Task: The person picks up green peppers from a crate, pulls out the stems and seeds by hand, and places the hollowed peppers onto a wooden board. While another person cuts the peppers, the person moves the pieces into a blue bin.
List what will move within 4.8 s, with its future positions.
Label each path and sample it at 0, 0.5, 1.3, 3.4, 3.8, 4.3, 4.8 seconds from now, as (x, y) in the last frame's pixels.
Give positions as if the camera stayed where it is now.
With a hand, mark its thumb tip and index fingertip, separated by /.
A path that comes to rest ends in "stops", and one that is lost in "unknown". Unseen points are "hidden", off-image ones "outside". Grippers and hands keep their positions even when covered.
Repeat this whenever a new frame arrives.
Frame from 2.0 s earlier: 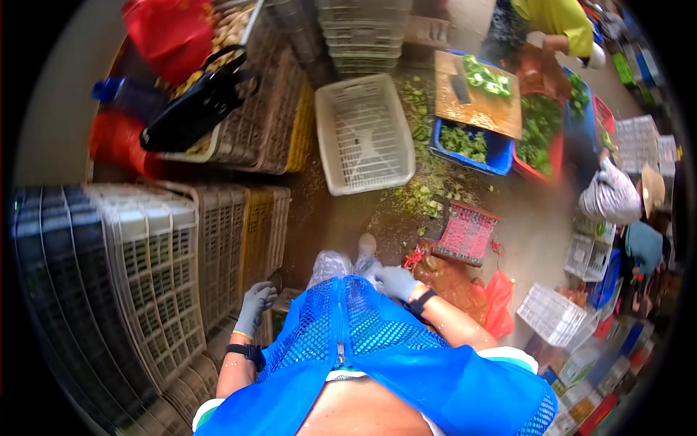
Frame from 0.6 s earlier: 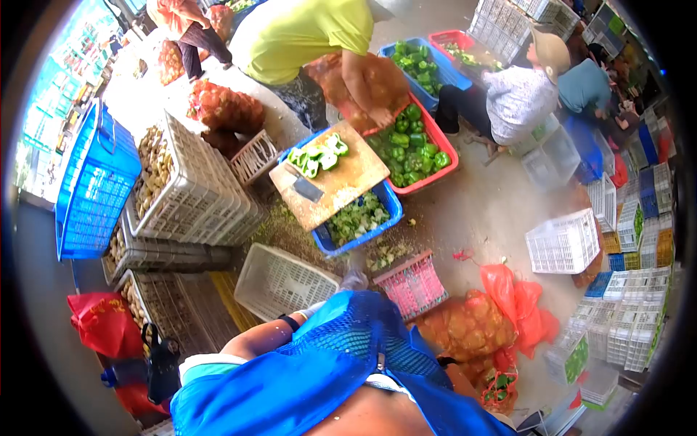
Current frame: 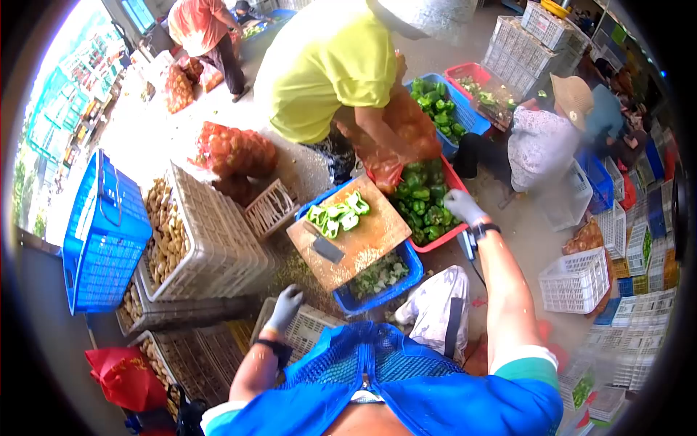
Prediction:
orange mesh sack of peppers: (397, 136) (392, 120) (395, 160) (455, 222) stops
wooden cutting board: (348, 232) (348, 232) (348, 232) (348, 232) (348, 232) (345, 247) (350, 247)
left hand: (302, 294)/(304, 293) (319, 311)/(321, 312) (387, 263)/(382, 261) (342, 296)/(335, 296) (351, 333)/(341, 332) (366, 338)/(353, 333) (340, 324)/(332, 319)
right hand: (446, 201)/(446, 200) (379, 69)/(378, 64) (445, 127)/(447, 125) (396, 284)/(392, 282) (398, 292)/(398, 291) (398, 291)/(396, 289) (387, 270)/(386, 271)

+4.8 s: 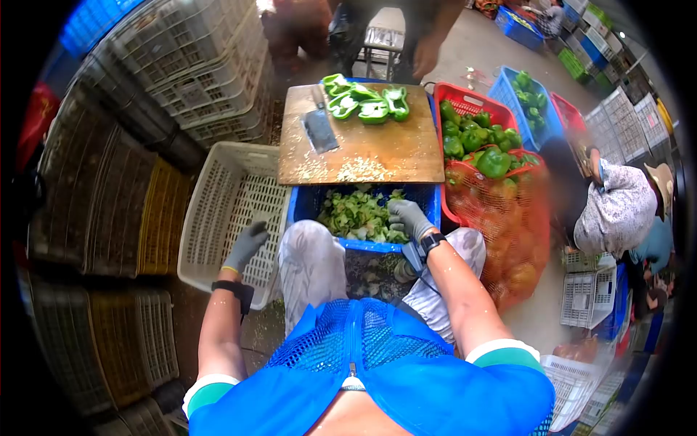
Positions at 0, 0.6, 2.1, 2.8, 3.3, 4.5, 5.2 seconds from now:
green pepper half: (343, 106) (343, 106) (321, 163) hidden hidden hidden hidden
green pepper half: (374, 112) (374, 112) (374, 112) (333, 155) (306, 154) (278, 178) hidden
green pepper half: (365, 94) (365, 94) (365, 94) (365, 94) (365, 94) (314, 169) hidden
green pepper half: (396, 102) (396, 102) (396, 102) (396, 102) (396, 102) (396, 102) (364, 148)
left hand: (269, 234)/(265, 223) (308, 175)/(284, 150) (319, 149)/(329, 143) (323, 150)/(334, 153) (318, 154)/(310, 148) (314, 145)/(311, 145) (346, 144)/(350, 146)
right hand: (389, 204)/(386, 206) (417, 177)/(411, 177) (324, 176)/(327, 166) (326, 170)/(332, 152) (317, 186)/(325, 175) (330, 176)/(335, 160) (368, 154)/(378, 148)

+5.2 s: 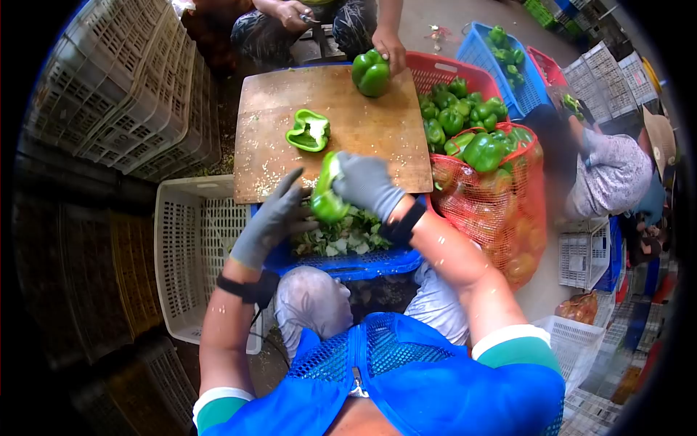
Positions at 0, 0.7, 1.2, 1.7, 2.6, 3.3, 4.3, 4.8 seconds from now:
green pepper half: (328, 191) (190, 225) (190, 225) (190, 225) (190, 225) hidden hidden hidden
green pepper half: (308, 130) (303, 126) (287, 211) (207, 241) (205, 242) hidden hidden hidden
green pepper half: hidden hidden (337, 104) (337, 104) (289, 209) (202, 283) hidden hidden
green pepper half: hidden hidden (386, 73) (386, 73) (386, 73) (313, 132) (201, 219) hidden
green pepper half: hidden hidden hidden hidden hidden hidden (329, 118) (301, 197)
left hand: (303, 189)/(310, 177) (250, 230)/(237, 209) (291, 203)/(291, 190) (224, 244)/(207, 228) (295, 212)/(289, 188) (244, 229)/(248, 219) (218, 235)/(203, 228) (293, 180)/(305, 178)
right hand: (335, 178)/(346, 165) (301, 137)/(312, 119) (304, 218)/(303, 196) (316, 169)/(318, 160) (308, 217)/(309, 212) (303, 153)/(311, 135) (325, 143)/(334, 126) (300, 209)/(302, 191)

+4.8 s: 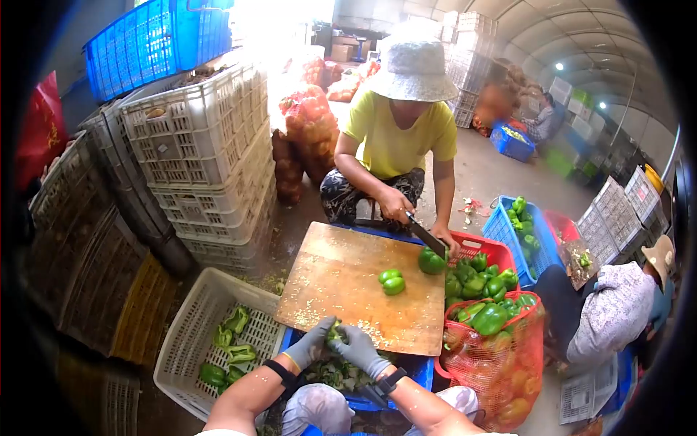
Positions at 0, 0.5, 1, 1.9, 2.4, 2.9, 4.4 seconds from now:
green pepper half: (335, 332) (338, 339) (282, 323) hidden hidden hidden hidden
green pepper half: (392, 282) (392, 282) (392, 282) (392, 282) (392, 282) (361, 291) (272, 310)
green pepper half: hidden hidden (417, 272) (363, 271) (330, 338) (216, 342) hidden
green pepper half: hidden hidden (411, 265) (411, 265) (411, 265) (411, 265) (347, 283)
left hand: (333, 318)/(341, 320) (349, 353)/(354, 338) (301, 321)/(294, 301) (332, 299)/(337, 300) (336, 317)/(334, 314) (289, 304)/(275, 287) (351, 390)/(352, 375)
right hand: (333, 341)/(338, 328) (340, 365)/(342, 352) (371, 383)/(377, 362) (366, 280)/(370, 265) (339, 353)/(343, 344) (355, 304)/(360, 284) (336, 293)/(336, 278)

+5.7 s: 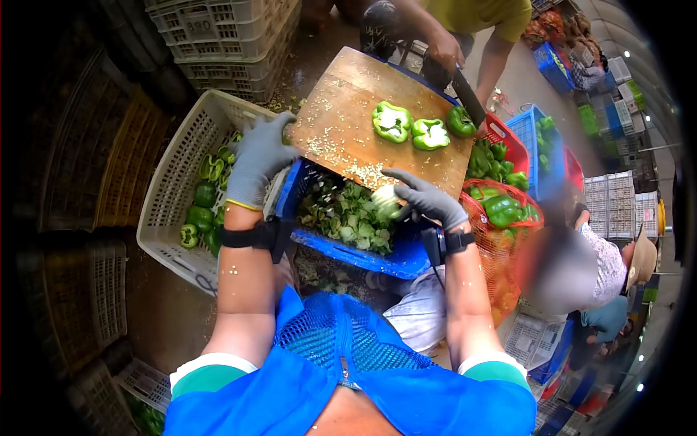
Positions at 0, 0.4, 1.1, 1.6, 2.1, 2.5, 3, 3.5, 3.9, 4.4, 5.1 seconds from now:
green pepper half: (283, 137) (274, 152) hidden hidden hidden hidden hidden hidden hidden hidden hidden
green pepper half: (391, 121) (386, 114) (302, 107) (276, 159) (276, 159) hidden hidden hidden hidden hidden hidden
green pepper half: (430, 134) (430, 134) (430, 134) (400, 145) (379, 161) (287, 133) hidden hidden hidden hidden hidden
green pepper half: hidden hidden (425, 116) (425, 116) (425, 116) (425, 116) (359, 138) (345, 134) hidden hidden hidden
green pepper half: hidden hidden (455, 123) (455, 123) (455, 123) (455, 123) (455, 123) (455, 123) (416, 134) (381, 167) (307, 137)
left hand: (296, 143)/(291, 115) (346, 139)/(343, 118) (320, 127)/(307, 103) (373, 169)/(366, 150) (381, 163)/(375, 145) (294, 149)/(294, 120) (351, 125)/(343, 126) (349, 140)/(345, 113) (337, 140)/(321, 105) (383, 164)/(379, 154) (307, 150)/(301, 122)
right hand: (401, 177)/(396, 167) (367, 130)/(381, 116) (376, 196)/(387, 183) (403, 142)/(413, 127) (379, 166)/(394, 150) (381, 163)/(372, 166) (354, 136)/(365, 122) (370, 179)/(388, 176) (413, 139)/(424, 127) (376, 181)/(386, 164) (393, 187)/(385, 185)

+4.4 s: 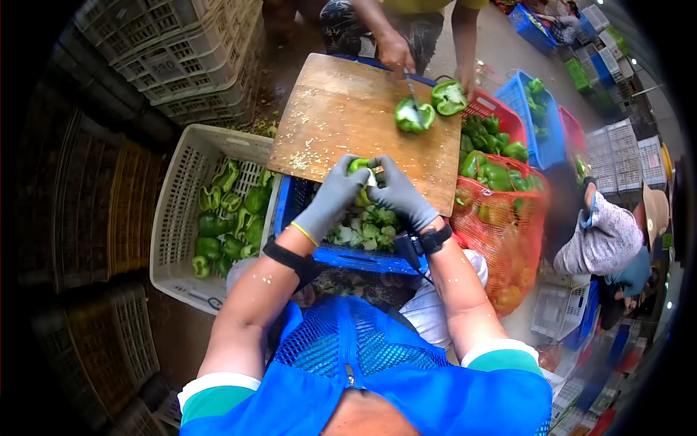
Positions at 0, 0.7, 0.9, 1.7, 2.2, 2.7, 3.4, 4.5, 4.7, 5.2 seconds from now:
green pepper half: (360, 174) (275, 164) hidden hidden hidden hidden hidden hidden hidden hidden
green pepper half: (414, 114) (414, 114) (414, 114) (350, 178) hidden hidden hidden hidden hidden hidden
green pepper half: (449, 97) (449, 97) (449, 97) (449, 97) (428, 126) (368, 155) (407, 187) hidden hidden hidden
green pepper half: hidden hidden hidden hidden hidden (406, 122) (406, 122) (355, 193) (371, 216) (383, 200)
left hand: (366, 168)/(362, 158) (287, 171)/(275, 144) (316, 165)/(302, 136) (357, 155)/(355, 143) (333, 164)/(317, 138) (389, 180)/(370, 121) (392, 194)/(380, 146) (349, 158)/(367, 166) (373, 178)/(380, 185) (393, 182)/(382, 169)
right hand: (363, 186)/(371, 166) (381, 189)/(374, 188) (384, 137)/(389, 119) (361, 198)/(372, 184) (405, 146)/(409, 132) (421, 137)/(409, 129) (381, 194)/(372, 180) (355, 194)/(359, 165) (364, 218)/(368, 190) (364, 218)/(377, 201)

